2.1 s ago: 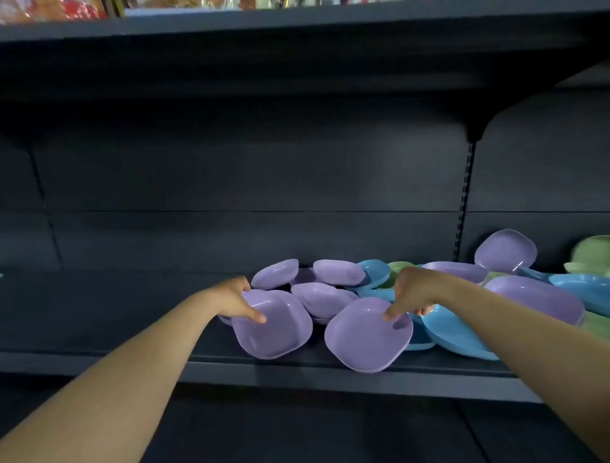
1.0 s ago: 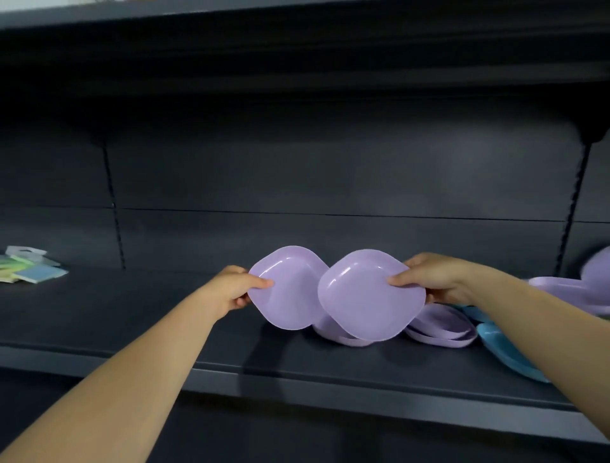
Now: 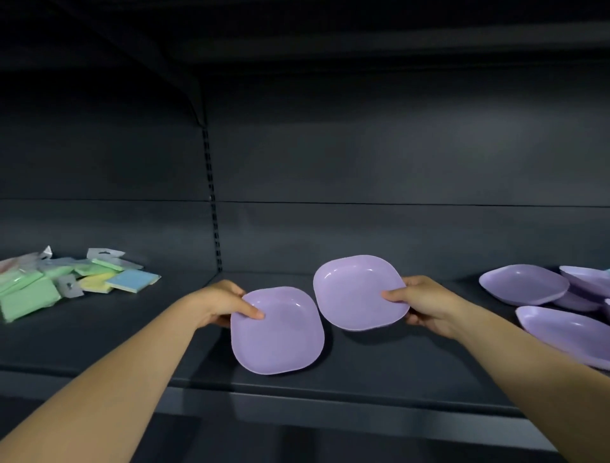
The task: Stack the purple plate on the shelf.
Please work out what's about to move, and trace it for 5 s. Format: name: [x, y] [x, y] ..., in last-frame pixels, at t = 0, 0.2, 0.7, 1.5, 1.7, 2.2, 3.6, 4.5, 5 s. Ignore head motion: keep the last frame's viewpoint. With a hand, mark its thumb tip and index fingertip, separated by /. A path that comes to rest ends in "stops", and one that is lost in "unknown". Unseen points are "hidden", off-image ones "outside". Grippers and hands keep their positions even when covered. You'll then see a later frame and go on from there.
purple square plate: [277, 329] [234, 326] [157, 325] [157, 325] [157, 325] hidden hidden hidden hidden
purple square plate: [361, 292] [326, 297] [284, 310] [235, 321] [235, 322] [236, 334] stops
purple square plate: [523, 284] [523, 284] [523, 284] [523, 284] [523, 284] [523, 284] [524, 286] [503, 276] [454, 269]
purple square plate: [570, 334] [570, 334] [570, 334] [570, 334] [570, 334] [570, 334] [543, 346] [538, 351] [516, 359]
left hand: [263, 319]/[258, 314] [241, 316]/[237, 312] [229, 289]/[229, 298] [222, 321]/[238, 294] [221, 322]/[238, 295] [318, 289]/[324, 273] [509, 291]/[489, 283] [485, 284]/[478, 281] [437, 267]/[426, 268]
right hand: [383, 296]/[377, 297] [351, 302]/[344, 301] [309, 320]/[306, 320] [258, 332]/[269, 314] [260, 334]/[269, 316] [365, 303]/[381, 288] [586, 326]/[586, 320] [571, 340]/[592, 316] [544, 341]/[542, 332]

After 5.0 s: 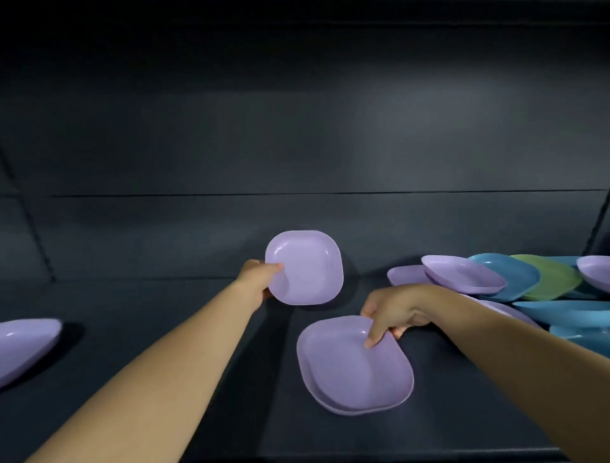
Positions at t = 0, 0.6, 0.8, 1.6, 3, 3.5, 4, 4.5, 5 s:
purple square plate: [304, 267] [111, 262] [17, 280] outside hidden hidden hidden hidden hidden
purple square plate: [355, 365] [271, 257] [202, 252] [108, 303] [11, 356] outside [27, 349] [22, 352] [17, 364]
left hand: [282, 267]/[276, 268] [81, 269]/[74, 266] outside outside outside outside outside outside outside
right hand: [369, 347]/[368, 338] [293, 287]/[286, 281] [195, 284]/[196, 283] [75, 333]/[78, 325] outside outside [30, 345]/[30, 331] [28, 360]/[32, 345] [38, 365]/[23, 365]

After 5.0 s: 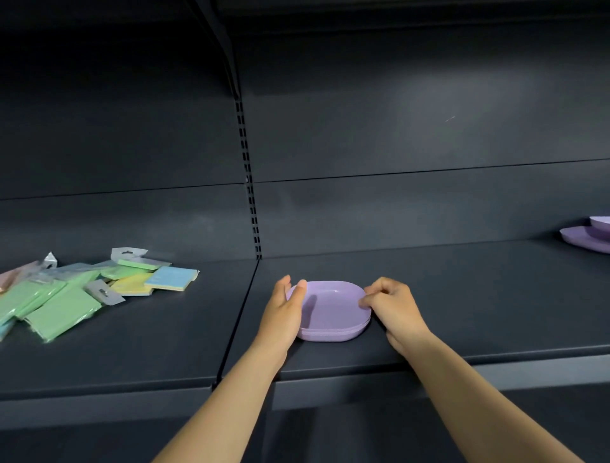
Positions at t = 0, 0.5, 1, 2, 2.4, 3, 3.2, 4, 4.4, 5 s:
purple square plate: hidden outside outside outside outside [572, 192] [522, 193] [314, 286] [324, 310] [324, 310]
purple square plate: [601, 224] [601, 224] [606, 227] outside outside [597, 165] [567, 158] [362, 260] [358, 268] [325, 304]
left hand: [301, 280]/[289, 269] [341, 290]/[325, 256] [557, 230]/[532, 207] outside outside [548, 212]/[551, 213] [498, 212]/[500, 214] [290, 306]/[297, 289] [296, 280]/[292, 271] [302, 289]/[296, 270]
right hand: [364, 306]/[368, 302] [384, 282]/[391, 268] outside outside outside outside [589, 179]/[591, 173] [380, 274]/[381, 264] [381, 278]/[381, 261] [352, 296]/[345, 280]

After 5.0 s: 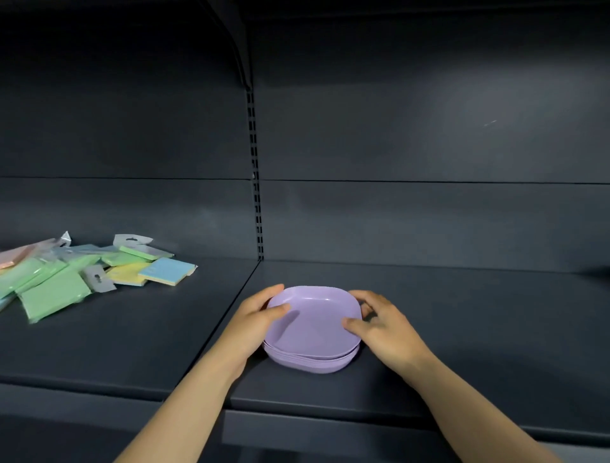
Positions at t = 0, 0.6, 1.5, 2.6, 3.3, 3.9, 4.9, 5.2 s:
purple square plate: [313, 323] [311, 336] [311, 336] [311, 336] [311, 336] [311, 336] hidden hidden
purple square plate: outside outside outside outside [460, 227] [303, 307] [322, 340] hidden
purple square plate: outside outside outside outside outside [390, 278] [361, 299] [328, 320]
left hand: [288, 303]/[286, 281] [332, 252]/[338, 237] outside outside [442, 237]/[434, 240] [274, 306]/[264, 308] [298, 284]/[299, 281] [306, 312]/[292, 281]
right hand: [343, 319]/[338, 299] [427, 315]/[431, 283] outside outside outside [409, 294]/[406, 291] [389, 307]/[392, 310] [348, 324]/[349, 301]

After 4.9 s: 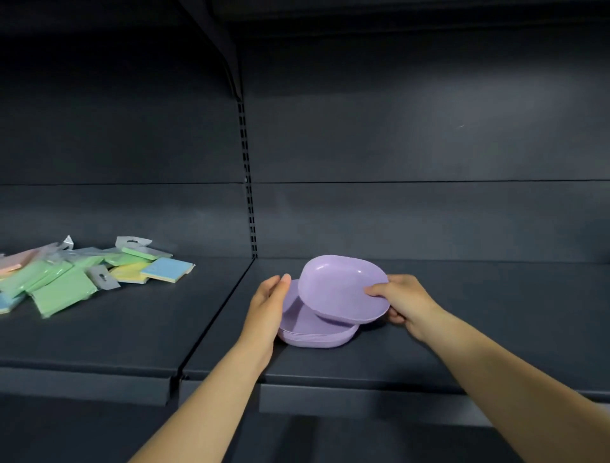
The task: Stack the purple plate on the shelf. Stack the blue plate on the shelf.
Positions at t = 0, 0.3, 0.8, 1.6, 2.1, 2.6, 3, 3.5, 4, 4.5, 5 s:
purple square plate: [344, 288] [315, 308] [317, 308] hidden hidden hidden hidden hidden hidden hidden [305, 309]
blue square plate: outside outside outside outside outside outside outside outside outside outside [581, 226]
left hand: [287, 276]/[289, 274] [295, 301]/[282, 274] [297, 315]/[285, 278] outside outside outside outside outside outside outside [549, 249]/[534, 245]
right hand: [369, 295]/[372, 297] [333, 310]/[334, 291] [336, 295]/[351, 279] outside outside outside outside outside outside outside outside

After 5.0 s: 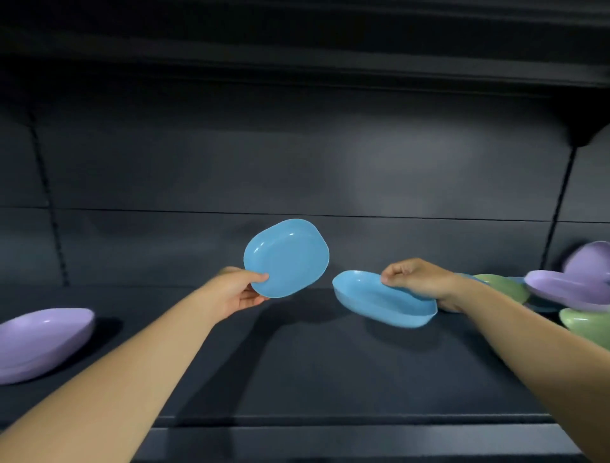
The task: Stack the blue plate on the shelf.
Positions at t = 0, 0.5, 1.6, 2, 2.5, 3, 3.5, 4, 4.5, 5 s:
blue square plate: [286, 258] [177, 330] [159, 386] hidden hidden hidden hidden hidden hidden hidden
blue square plate: [384, 299] [259, 315] [134, 353] [141, 354] [153, 356] hidden hidden hidden hidden hidden
purple square plate: [570, 288] [570, 288] [570, 288] [570, 288] [570, 288] [570, 288] [570, 288] [557, 291] [553, 294] [534, 273]
left hand: [269, 278]/[269, 275] [143, 336]/[146, 334] [127, 351]/[134, 341] [123, 365]/[142, 338] [223, 318]/[226, 287] [520, 316]/[490, 296] [587, 297]/[557, 295] [558, 282]/[518, 266] [551, 287]/[537, 283] [529, 256]/[505, 256]
right hand: [380, 280]/[381, 290] [286, 326]/[280, 318] [185, 363]/[198, 344] [176, 367]/[214, 330] [292, 322]/[314, 295] outside outside outside outside outside

